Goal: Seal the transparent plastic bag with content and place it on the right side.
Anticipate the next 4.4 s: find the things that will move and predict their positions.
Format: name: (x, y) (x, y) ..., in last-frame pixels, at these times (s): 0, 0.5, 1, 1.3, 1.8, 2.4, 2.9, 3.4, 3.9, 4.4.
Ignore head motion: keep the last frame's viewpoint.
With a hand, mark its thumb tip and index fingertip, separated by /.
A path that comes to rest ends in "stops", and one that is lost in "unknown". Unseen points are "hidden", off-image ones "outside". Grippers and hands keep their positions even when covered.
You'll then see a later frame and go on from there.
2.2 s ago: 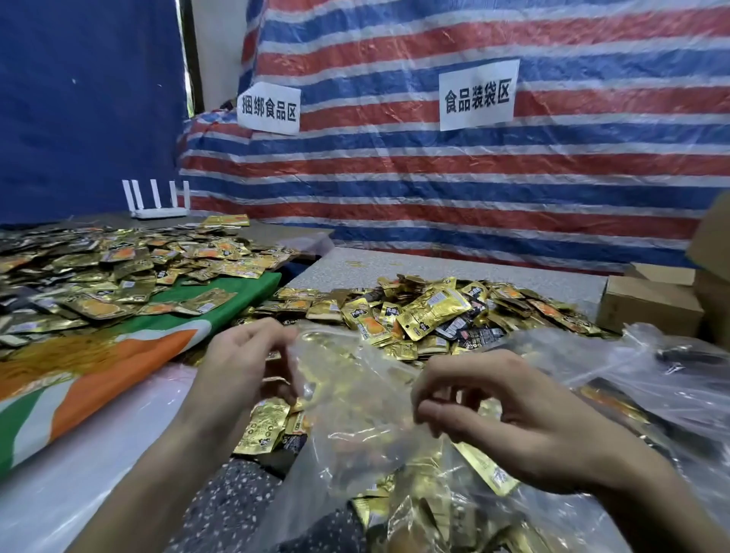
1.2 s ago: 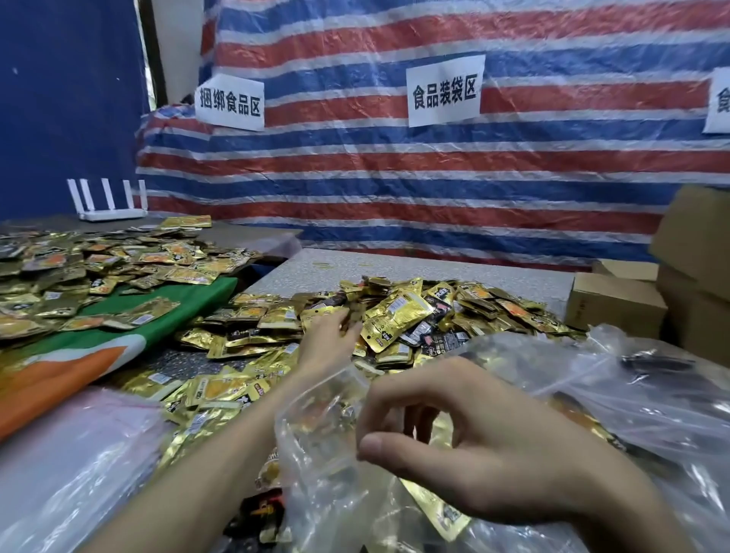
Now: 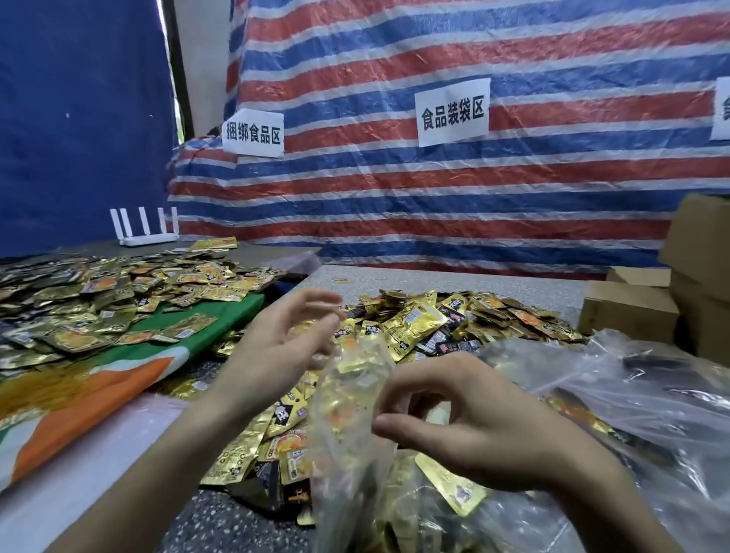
transparent zip bag: (348, 445) (369, 405) (375, 406) (371, 434) (324, 485) (282, 489) (283, 484) (268, 485) (274, 488) (260, 481)
gold snack packet bundle: (413, 326) (413, 326) (404, 319) (341, 303) (303, 343) (288, 483) (272, 503) (263, 518) (261, 521) (251, 525)
right hand: (373, 413)/(381, 430) (387, 394)/(393, 407) (390, 396)/(395, 408) (385, 403)/(390, 421) (338, 438)/(348, 449) (310, 399)/(324, 424) (368, 413)/(365, 406) (361, 433)/(368, 420) (387, 419)/(364, 414) (321, 469)/(306, 365)

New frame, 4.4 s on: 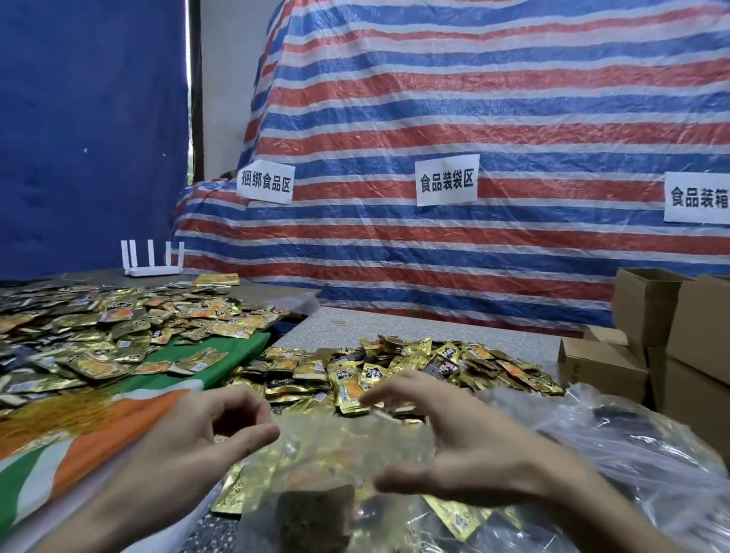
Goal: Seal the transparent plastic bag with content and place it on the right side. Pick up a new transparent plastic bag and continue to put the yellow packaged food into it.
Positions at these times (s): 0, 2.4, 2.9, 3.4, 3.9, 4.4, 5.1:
transparent zip bag: (325, 485) hidden hidden (342, 505) (344, 501) (436, 449) (370, 483)
gold snack packet bundle: (314, 521) hidden hidden (362, 543) (377, 542) (416, 452) hidden

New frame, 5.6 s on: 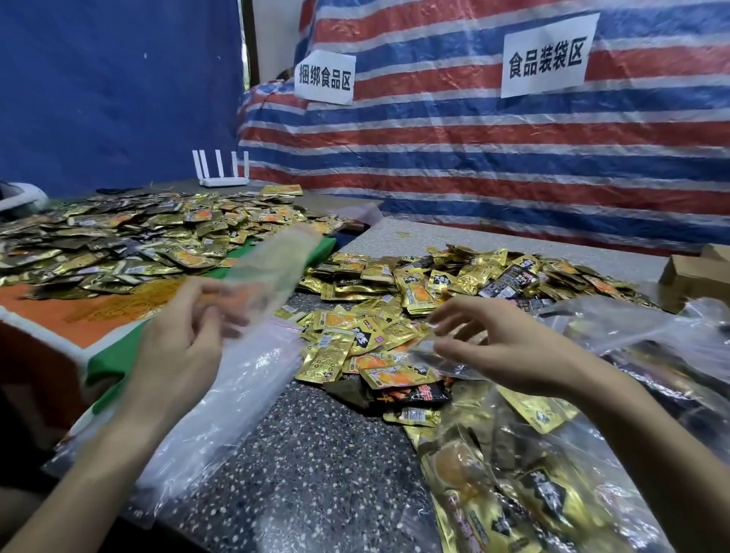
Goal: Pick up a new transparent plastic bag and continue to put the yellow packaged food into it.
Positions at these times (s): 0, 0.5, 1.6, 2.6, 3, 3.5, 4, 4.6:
transparent zip bag: (262, 279) (394, 360) (465, 351) (463, 346) (468, 343) (481, 319) (479, 320) (445, 343)
gold snack packet bundle: (376, 274) (376, 274) (376, 274) (376, 274) (376, 274) (388, 268) (398, 263) (417, 216)
left hand: (215, 306)/(238, 299) (360, 346)/(371, 349) (489, 350)/(467, 371) (372, 283)/(399, 341) (395, 306)/(392, 309) unknown
right hand: (428, 344)/(422, 321) (447, 337)/(428, 287) (481, 333)/(483, 335) (510, 315)/(509, 334) (503, 307)/(509, 331) (512, 303)/(503, 317) (501, 304)/(502, 316) (469, 318)/(469, 330)

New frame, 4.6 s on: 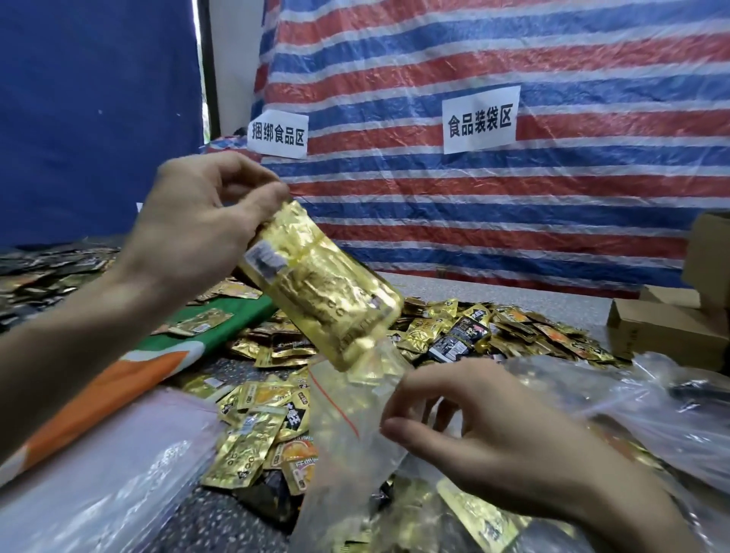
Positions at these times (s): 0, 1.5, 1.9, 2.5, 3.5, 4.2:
transparent zip bag: (348, 456) (366, 443) (387, 456) (387, 454) (354, 515) (343, 512)
gold snack packet bundle: (319, 285) hidden (402, 458) hidden hidden hidden
gold snack packet bundle: hidden (365, 348) (365, 348) hidden (357, 314) (328, 498)
left hand: (285, 186)/(293, 184) (346, 361)/(340, 371) (375, 372)/(371, 379) (346, 341)/(348, 342) (367, 197)/(350, 190) (419, 360)/(363, 396)
right hand: (377, 419)/(381, 432) (393, 395)/(400, 413) (409, 386)/(413, 403) (412, 396)/(413, 409) (376, 433)/(375, 436) (362, 382)/(368, 394)

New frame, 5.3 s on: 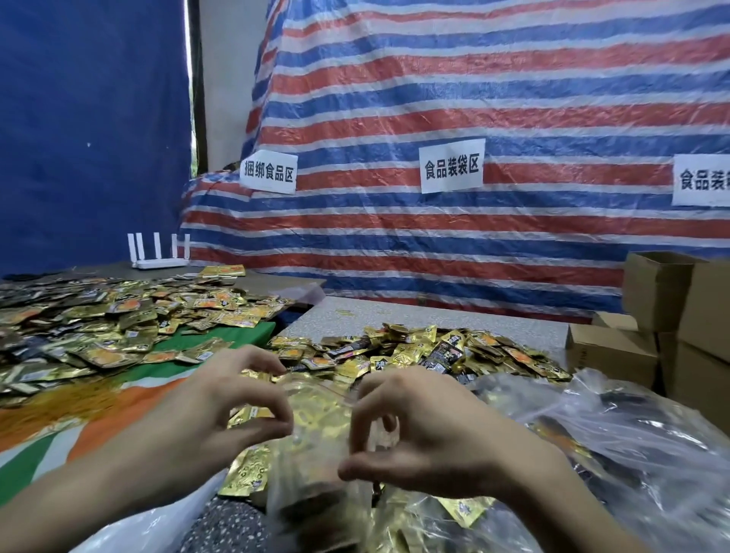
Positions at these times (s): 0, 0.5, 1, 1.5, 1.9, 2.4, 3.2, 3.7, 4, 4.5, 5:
transparent zip bag: (319, 473) (285, 476) (293, 494) (304, 472) (304, 477) (311, 484) (275, 533) outside outside outside outside
gold snack packet bundle: (319, 536) (276, 537) (279, 535) (284, 528) (288, 523) (300, 541) outside outside outside outside outside
gold snack packet bundle: (314, 507) (288, 481) (290, 508) (304, 499) (298, 500) (318, 496) (301, 518) (300, 539) (301, 548) outside (308, 548)
left hand: (292, 435)/(296, 433) (237, 405)/(241, 405) (218, 420)/(214, 418) (234, 429)/(238, 412) (220, 465)/(221, 441) (224, 433)/(222, 415) (244, 435)/(249, 428) (256, 447)/(258, 430) (259, 446)/(264, 441) (269, 448)/(267, 456) (238, 425)/(242, 433)
right hand: (331, 470)/(353, 456) (365, 438)/(358, 436) (383, 445)/(369, 443) (394, 450)/(354, 451) (375, 440)/(373, 444) (387, 441)/(400, 446) (361, 457)/(355, 417) (260, 448)/(266, 447) (263, 445)/(266, 452) (267, 451)/(271, 456) (321, 456)/(335, 464)

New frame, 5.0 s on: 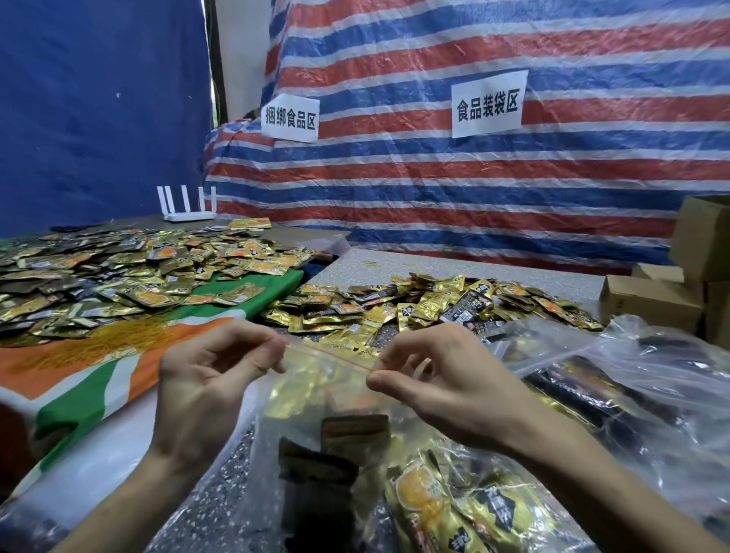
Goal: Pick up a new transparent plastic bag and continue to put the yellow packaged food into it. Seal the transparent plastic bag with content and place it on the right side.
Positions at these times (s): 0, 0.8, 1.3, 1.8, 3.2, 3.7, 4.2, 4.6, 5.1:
transparent zip bag: (325, 450) (357, 440) (446, 442) (422, 484) (403, 502) stops
transparent zip bag: hidden hidden hidden hidden (158, 437) (257, 374) (320, 479) (338, 448) (331, 440)
gold snack packet bundle: (316, 493) (335, 480) (418, 474) (416, 508) (375, 523) (375, 523) hidden hidden hidden
gold snack packet bundle: (356, 445) (381, 447) (457, 455) (426, 473) (378, 483) (378, 483) hidden hidden hidden
left hand: (281, 347)/(286, 354) (283, 333)/(290, 328) (425, 312)/(431, 314) (465, 378)/(471, 360) (222, 425)/(182, 447) (251, 384)/(269, 406) (288, 437)/(292, 456) (345, 410)/(331, 415) (300, 392)/(300, 427)
right hand: (361, 376)/(372, 385) (432, 400)/(459, 419) (537, 433)/(579, 454) (466, 394)/(485, 399) (398, 456)/(398, 435) (380, 428)/(378, 327) (369, 461)/(366, 463) (373, 419)/(378, 433) (388, 402)/(395, 400)

